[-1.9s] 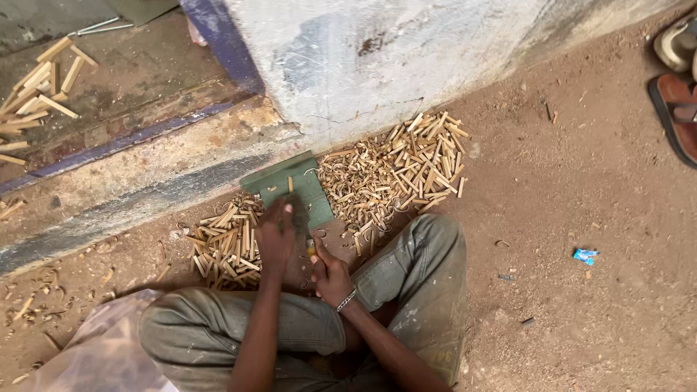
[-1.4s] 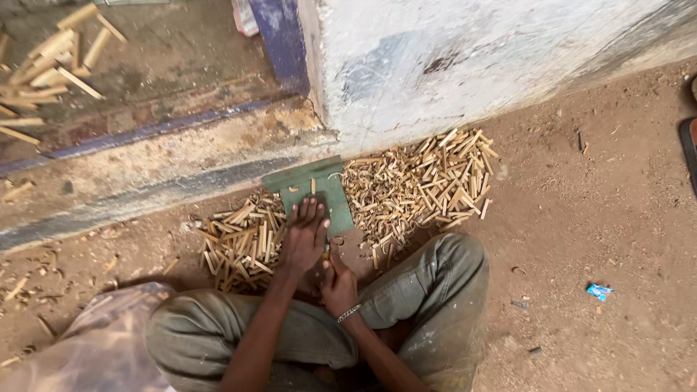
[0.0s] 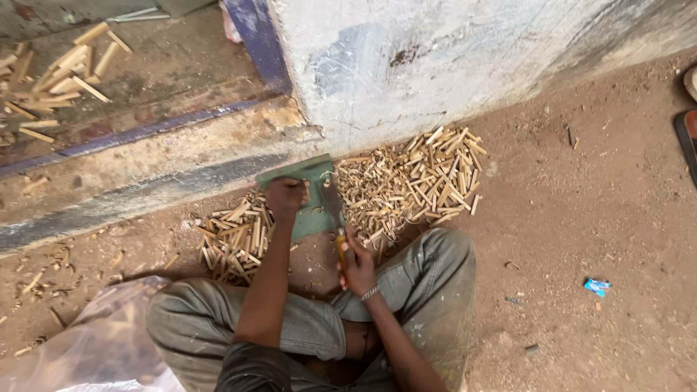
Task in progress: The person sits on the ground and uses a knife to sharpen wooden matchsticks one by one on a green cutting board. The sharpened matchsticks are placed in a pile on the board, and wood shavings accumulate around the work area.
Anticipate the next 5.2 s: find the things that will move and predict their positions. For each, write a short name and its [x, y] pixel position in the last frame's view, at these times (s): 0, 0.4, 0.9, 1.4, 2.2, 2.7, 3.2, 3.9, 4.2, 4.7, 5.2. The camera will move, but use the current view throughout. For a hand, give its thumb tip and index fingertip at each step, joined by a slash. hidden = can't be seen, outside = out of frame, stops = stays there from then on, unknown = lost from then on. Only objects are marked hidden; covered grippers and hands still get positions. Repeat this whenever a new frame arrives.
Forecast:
wide chisel with yellow-orange handle: [338, 229] [326, 234] [323, 225] [347, 227] [332, 238] [334, 227] [351, 240] [344, 243] [343, 243] [333, 241] [328, 239]
short wooden stick: [306, 191] [306, 184] [305, 184] [305, 183] [309, 184] [309, 184] [309, 184] [296, 230] hidden hidden hidden
left hand: [312, 174]/[309, 180] [327, 224]/[316, 207] [324, 207]/[310, 188] [314, 183]/[306, 184] [332, 231]/[328, 217] [341, 210]/[325, 189] [309, 228]/[308, 217] [308, 225]/[303, 217] [280, 230]/[269, 226] [390, 204]/[397, 190] [401, 187]/[419, 187]
right hand: [344, 246]/[345, 226] [330, 252]/[334, 229] [322, 236]/[327, 217] [353, 241]/[354, 222] [340, 255]/[342, 235] [339, 237]/[334, 239] [357, 258]/[357, 238] [348, 259]/[351, 239] [345, 258]/[347, 238] [326, 271]/[332, 264] [317, 286]/[323, 268]

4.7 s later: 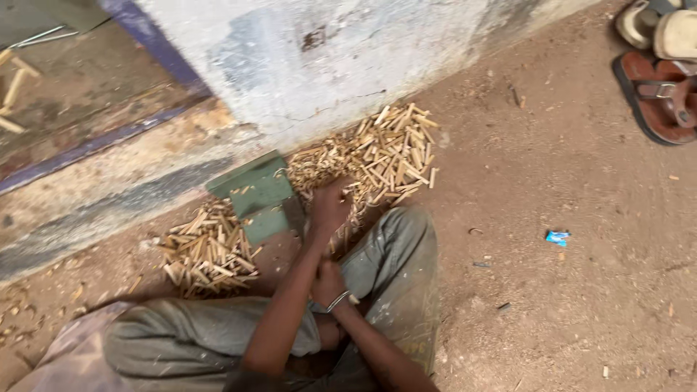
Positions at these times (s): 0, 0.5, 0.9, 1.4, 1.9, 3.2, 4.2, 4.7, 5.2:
wide chisel with yellow-orange handle: [304, 236] [298, 235] [298, 236] [306, 239] [292, 238] [297, 224] [306, 216] [316, 227] [348, 218]
short wooden stick: hidden hidden [276, 195] [257, 193] [257, 187] [257, 187] [254, 181] [243, 187] [296, 186]
left hand: [349, 189]/[354, 174] [359, 172]/[376, 168] [271, 174]/[269, 169] [254, 175]/[247, 176] [285, 238]/[277, 222] [305, 230]/[291, 211] [257, 179]/[253, 174] [240, 187]/[237, 184] [295, 193]/[294, 188]
right hand: [301, 266]/[306, 258] [293, 283]/[297, 264] [307, 261]/[305, 234] [311, 256]/[312, 234] [305, 259]/[303, 236] [310, 241]/[305, 231] [310, 229]/[309, 210] [324, 242]/[323, 224] [352, 233]/[354, 213]

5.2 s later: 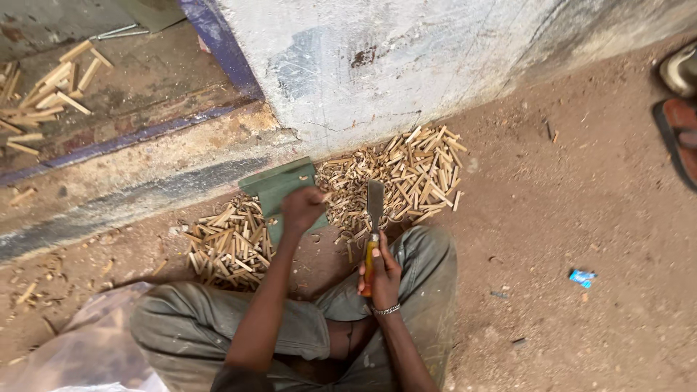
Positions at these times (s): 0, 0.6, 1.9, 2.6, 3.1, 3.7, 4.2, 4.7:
wide chisel with yellow-orange handle: [374, 234] [368, 236] [429, 245] [427, 233] [432, 224] [410, 218] [404, 216] [334, 242]
short wooden stick: hidden hidden hidden [320, 214] [304, 225] [284, 193] [285, 186] [272, 188]
left hand: [323, 203]/[323, 198] [247, 241]/[238, 232] [385, 203]/[396, 193] [315, 216]/[314, 216] [309, 232]/[310, 222] [303, 186]/[297, 184] [310, 181]/[305, 181] [307, 218]/[307, 201]
right hand: [375, 249]/[379, 230] [369, 251]/[374, 232] [414, 265]/[437, 248] [414, 251]/[435, 233] [418, 243]/[439, 224] [400, 244]/[420, 220] [396, 241]/[414, 217] [339, 265]/[340, 241]

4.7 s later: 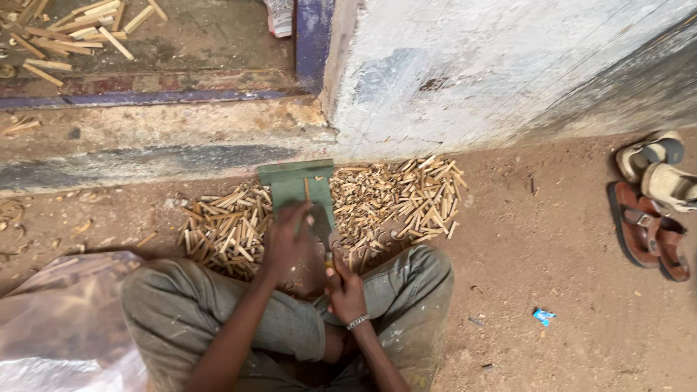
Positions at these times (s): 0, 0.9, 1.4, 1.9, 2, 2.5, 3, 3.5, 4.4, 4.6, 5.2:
wide chisel with yellow-orange handle: [327, 248] [319, 218] [346, 236] [330, 241] [330, 241] [322, 223] [333, 231] [298, 246] [315, 235] stops
left hand: [305, 219]/[308, 203] [314, 194]/[312, 186] [317, 187]/[311, 185] [325, 226]/[326, 213] [331, 236]/[327, 219] [322, 206]/[323, 193] [298, 199]/[293, 191] [345, 205]/[342, 202] [294, 194]/[290, 191] stops
right hand: [328, 271]/[332, 249] [318, 225]/[323, 206] [349, 249]/[351, 229] [330, 255]/[336, 233] [329, 253]/[334, 234] [324, 231]/[325, 214] [338, 242]/[340, 224] [303, 249]/[296, 252] [315, 249]/[320, 230] [320, 247]/[326, 229] [321, 256]/[322, 235]

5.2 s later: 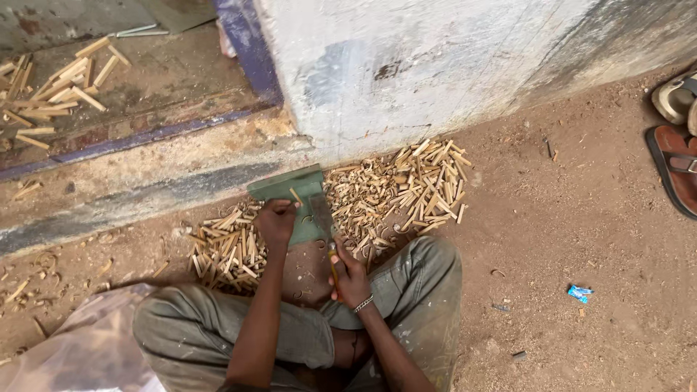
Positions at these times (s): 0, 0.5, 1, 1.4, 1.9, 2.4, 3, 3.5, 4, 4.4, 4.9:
wide chisel with yellow-orange handle: [329, 241] [336, 241] [330, 246] [330, 248] [330, 232] [338, 243] [337, 244] [336, 227] [334, 244] [333, 241] [328, 233]
left hand: [299, 197]/[290, 198] [312, 193]/[309, 193] [320, 220]/[316, 212] [327, 240]/[319, 226] [327, 222]/[318, 209] [334, 239]/[327, 221] [333, 238]/[325, 223] [301, 199]/[302, 188] [311, 193]/[304, 196] [326, 229]/[324, 218] [329, 212]/[323, 196]
right hand: [333, 258]/[333, 237] [340, 256]/[342, 235] [334, 262]/[334, 240] [334, 266]/[335, 244] [332, 246]/[331, 227] [343, 260]/[343, 240] [341, 259]/[341, 242] [343, 236]/[343, 221] [339, 262]/[339, 242] [333, 256]/[336, 236] [328, 235]/[328, 219]

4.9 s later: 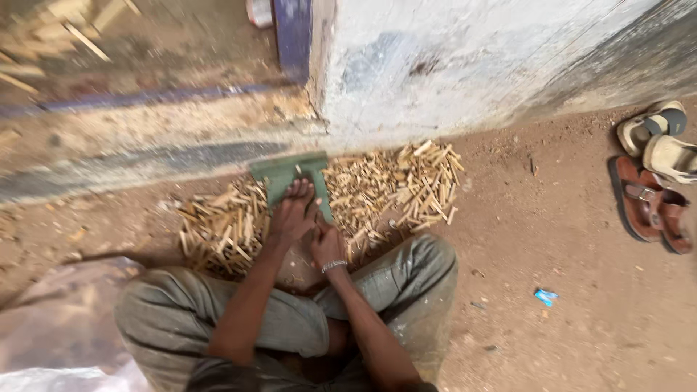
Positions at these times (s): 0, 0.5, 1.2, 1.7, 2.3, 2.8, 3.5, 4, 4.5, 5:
wide chisel with yellow-orange handle: [315, 222] [332, 227] [285, 233] [284, 233] [315, 233] [304, 239] [306, 217] [307, 237] [322, 215] [322, 236]
left hand: [319, 201]/[313, 184] [302, 179]/[293, 169] [356, 204]/[358, 196] [364, 203]/[364, 195] [280, 181]/[272, 182] [298, 219]/[291, 206] [312, 199]/[300, 178] [313, 216]/[301, 195] [288, 185]/[289, 172] [297, 175]/[293, 183]
right hand: [315, 224]/[315, 209] [342, 237]/[338, 224] [278, 260]/[283, 235] [281, 258]/[289, 239] [316, 246]/[322, 226] [307, 258]/[309, 236] [309, 230]/[311, 211] [308, 249]/[313, 230] [330, 223]/[328, 209] [326, 250]/[327, 232]

